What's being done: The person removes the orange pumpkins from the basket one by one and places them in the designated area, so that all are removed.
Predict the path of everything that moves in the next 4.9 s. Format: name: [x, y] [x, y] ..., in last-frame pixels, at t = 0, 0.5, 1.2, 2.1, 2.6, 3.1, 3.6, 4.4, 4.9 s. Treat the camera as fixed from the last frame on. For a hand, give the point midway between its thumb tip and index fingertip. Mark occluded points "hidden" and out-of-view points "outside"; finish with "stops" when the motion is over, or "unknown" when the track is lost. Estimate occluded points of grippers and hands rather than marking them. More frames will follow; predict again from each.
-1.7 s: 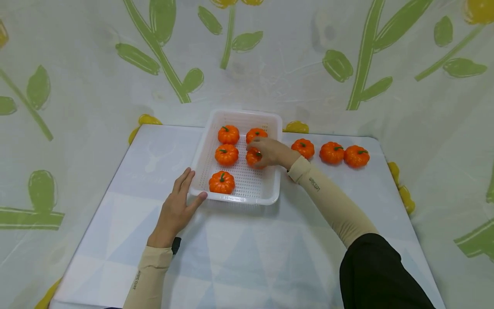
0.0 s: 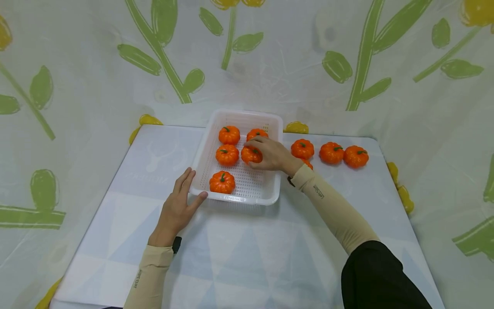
small orange pumpkin: [252, 154] [260, 144] [295, 141] [331, 158] [327, 168] [325, 169] stops
right hand: [245, 155] [254, 144] [289, 139] [325, 157] [322, 167] [319, 167] stops

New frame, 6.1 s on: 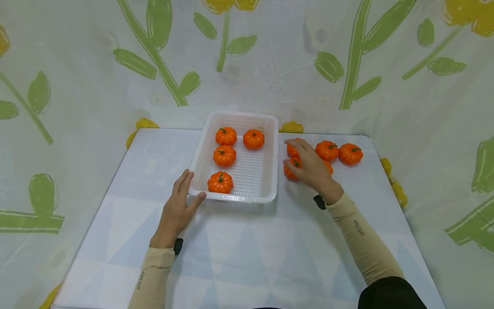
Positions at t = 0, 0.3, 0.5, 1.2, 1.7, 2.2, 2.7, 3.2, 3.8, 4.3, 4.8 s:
small orange pumpkin: [220, 183] [220, 183] [220, 183] [220, 183] [220, 183] [220, 183] [219, 183] [221, 181] [229, 168] [253, 156] [291, 148]
right hand: [284, 152] [271, 153] [261, 150] [226, 147] [215, 169] [215, 184] [214, 187] [217, 183] [225, 170] [249, 158] [286, 150]

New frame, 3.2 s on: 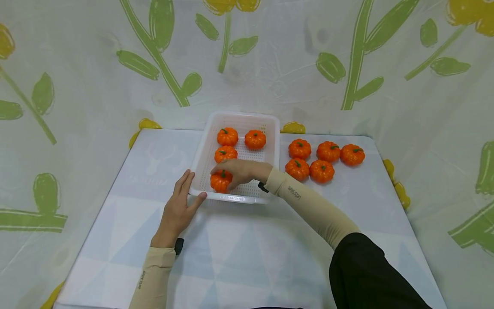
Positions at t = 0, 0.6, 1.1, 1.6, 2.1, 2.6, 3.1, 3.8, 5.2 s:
small orange pumpkin: [222, 181] [230, 169] [254, 156] [292, 149] [325, 152] [344, 160] [349, 168] [347, 172] [348, 173]
right hand: [218, 183] [226, 171] [250, 159] [287, 151] [322, 152] [342, 160] [346, 167] [345, 171] [343, 152]

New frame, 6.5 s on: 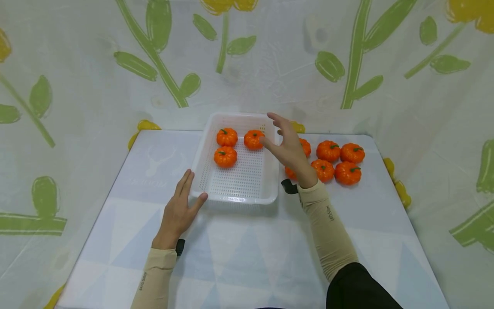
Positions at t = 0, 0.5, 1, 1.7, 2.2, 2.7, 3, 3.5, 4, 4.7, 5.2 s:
small orange pumpkin: [225, 156] [225, 156] [225, 156] [224, 156] [224, 156] [224, 156] [221, 151] [229, 140] [263, 158] [310, 176] [327, 186]
right hand: [263, 126] [238, 116] [221, 134] [218, 150] [218, 155] [219, 156] [217, 149] [225, 138] [260, 157] [308, 177] [327, 185]

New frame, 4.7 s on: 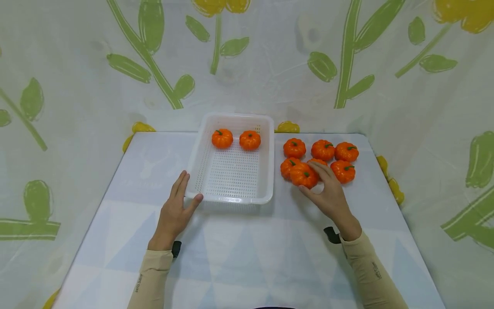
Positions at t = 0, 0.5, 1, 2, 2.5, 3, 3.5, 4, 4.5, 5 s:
small orange pumpkin: [304, 175] [321, 185] [319, 188] [319, 190] [316, 186] stops
right hand: [302, 176] [321, 184] [320, 188] [322, 189] [325, 171] [304, 151] [274, 138] [254, 131] [243, 126] [241, 133]

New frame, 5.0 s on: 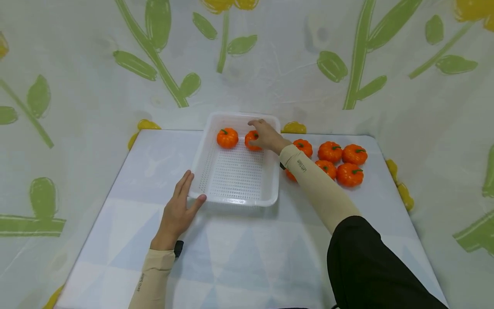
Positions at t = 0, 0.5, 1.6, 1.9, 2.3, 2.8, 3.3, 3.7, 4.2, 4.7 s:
small orange pumpkin: [255, 141] [254, 140] [254, 142] [252, 142] [250, 137] [254, 133] [265, 131] [291, 131] [328, 137] [360, 157]
right hand: [247, 133] [247, 138] [246, 143] [244, 144] [241, 138] [247, 133] [259, 130] [285, 129] [323, 135] [359, 151]

